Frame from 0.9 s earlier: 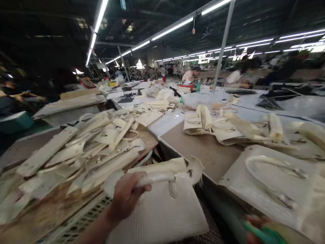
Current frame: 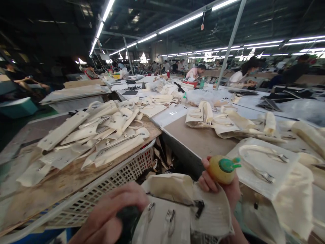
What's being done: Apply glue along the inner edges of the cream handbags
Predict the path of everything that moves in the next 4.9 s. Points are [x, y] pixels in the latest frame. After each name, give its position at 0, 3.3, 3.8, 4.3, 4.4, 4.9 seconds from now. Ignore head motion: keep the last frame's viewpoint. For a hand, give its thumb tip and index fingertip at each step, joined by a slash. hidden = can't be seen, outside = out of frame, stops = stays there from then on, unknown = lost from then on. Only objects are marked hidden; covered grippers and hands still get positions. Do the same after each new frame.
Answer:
cream handbag: [178, 211] [165, 198] stops
glue bottle with green nozzle: [221, 169] hidden [228, 207] [226, 212] [225, 217] [228, 208]
left hand: [135, 226]/[146, 210] [171, 173]/[175, 172] [176, 177]/[182, 177] stops

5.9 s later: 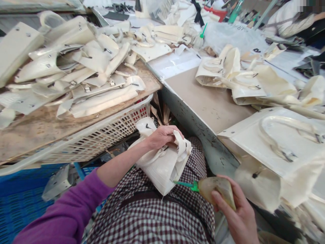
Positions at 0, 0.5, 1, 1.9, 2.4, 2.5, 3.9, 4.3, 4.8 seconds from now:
cream handbag: [160, 161] [163, 159] [163, 153] [134, 167] [132, 164] [132, 164] [133, 166] stops
glue bottle with green nozzle: [215, 191] [226, 195] [238, 200] [210, 177] [199, 160] [199, 160] [201, 172] [201, 180] [198, 196]
left hand: [176, 140]/[183, 141] [176, 139]/[183, 139] [173, 128]/[179, 127] [148, 170]/[148, 176] [141, 167]/[140, 173] [140, 167]/[140, 174] [142, 173]/[143, 178] stops
right hand: [215, 189]/[219, 179] [226, 189]/[231, 186] [243, 196]/[238, 188] [210, 176]/[216, 168] [197, 160]/[203, 152] [197, 160]/[203, 152] [200, 169]/[204, 164] [200, 176]/[204, 172] [197, 192]/[199, 185]

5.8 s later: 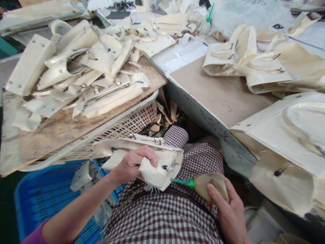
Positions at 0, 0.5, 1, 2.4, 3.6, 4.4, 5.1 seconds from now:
cream handbag: [144, 161] [144, 161] [144, 159] [135, 152] [178, 165] [158, 176] [158, 159]
glue bottle with green nozzle: [210, 188] [211, 179] [210, 179] [225, 180] [257, 154] [212, 135] [250, 178]
left hand: [154, 168]/[154, 173] [154, 167]/[155, 172] [153, 164]/[154, 170] [141, 142]/[138, 138] [147, 136]/[150, 132] [192, 185]/[206, 189] [178, 130]/[177, 131]
right hand: [210, 182]/[213, 176] [209, 178]/[217, 171] [206, 180]/[216, 172] [237, 176]/[215, 173] [289, 157]/[238, 155] [227, 130]/[209, 135] [261, 178]/[252, 162]

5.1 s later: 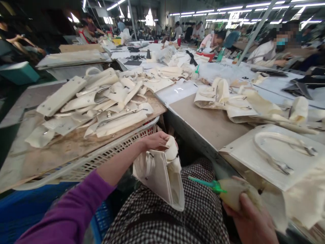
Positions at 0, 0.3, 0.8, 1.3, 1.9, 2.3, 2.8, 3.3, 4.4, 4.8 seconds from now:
cream handbag: [159, 174] [160, 181] [159, 181] [161, 180] [161, 180] [161, 180] [161, 179] [161, 178] [156, 172] [156, 171]
glue bottle with green nozzle: [237, 195] [231, 207] [217, 190] [213, 201] [217, 196] [219, 196] [219, 192] [217, 196] [228, 206] [228, 204]
left hand: [176, 149]/[175, 150] [180, 158]/[180, 158] [179, 158]/[180, 157] [179, 158]/[180, 157] [179, 158]/[181, 157] [179, 158]/[180, 157] [179, 158]/[181, 157] [179, 157]/[180, 157] [166, 159]/[175, 162] [167, 162]/[176, 166]
right hand: [244, 192]/[237, 180] [230, 204]/[232, 193] [214, 188]/[220, 177] [213, 202]/[213, 186] [215, 197]/[218, 182] [217, 198]/[219, 184] [217, 195]/[223, 182] [215, 195]/[217, 182] [225, 205]/[232, 195] [225, 202]/[233, 194]

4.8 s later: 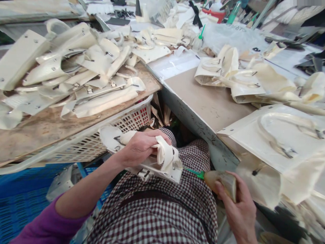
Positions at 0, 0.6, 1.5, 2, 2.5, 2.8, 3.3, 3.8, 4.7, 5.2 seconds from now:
cream handbag: [145, 156] [140, 167] [140, 167] [139, 168] [138, 168] [138, 167] [138, 170] [138, 170] [139, 168] [139, 167]
glue bottle with green nozzle: [219, 184] [213, 187] [214, 187] [212, 185] [216, 191] [217, 189] [215, 197] [211, 208] [213, 203] [213, 197]
left hand: [158, 146]/[168, 150] [160, 171]/[169, 171] [158, 172]/[167, 172] [157, 170]/[166, 171] [156, 169]/[165, 170] [156, 167]/[164, 168] [159, 180]/[167, 177] [160, 176]/[168, 175] [160, 174]/[169, 173] [159, 170]/[167, 171]
right hand: [216, 182]/[224, 174] [213, 182]/[216, 176] [214, 184]/[219, 178] [210, 182]/[214, 175] [215, 187]/[216, 182] [218, 184]/[221, 182] [214, 188]/[213, 186] [212, 200]/[207, 195] [214, 195]/[214, 189] [213, 189]/[216, 187]

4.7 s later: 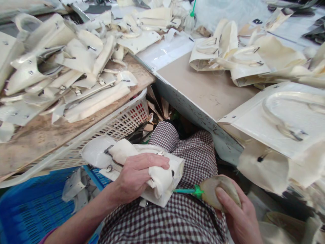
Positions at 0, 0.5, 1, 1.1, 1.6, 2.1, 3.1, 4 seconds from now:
cream handbag: [136, 170] [136, 169] [136, 169] [136, 169] [136, 168] [137, 167] [139, 155] [136, 171]
glue bottle with green nozzle: [218, 193] [217, 187] [215, 187] [219, 190] [222, 184] [223, 185] [214, 171] [218, 185]
left hand: [159, 174]/[169, 171] [158, 170]/[167, 169] [158, 171]/[166, 170] [158, 172]/[166, 171] [158, 169]/[165, 168] [157, 164]/[163, 165] [155, 149]/[167, 151] [158, 177]/[168, 172]
right hand: [219, 186]/[218, 179] [218, 180]/[220, 176] [215, 187]/[222, 177] [218, 187]/[224, 178] [222, 179]/[226, 175] [223, 179]/[227, 175] [214, 167]/[218, 163] [218, 179]/[218, 176]

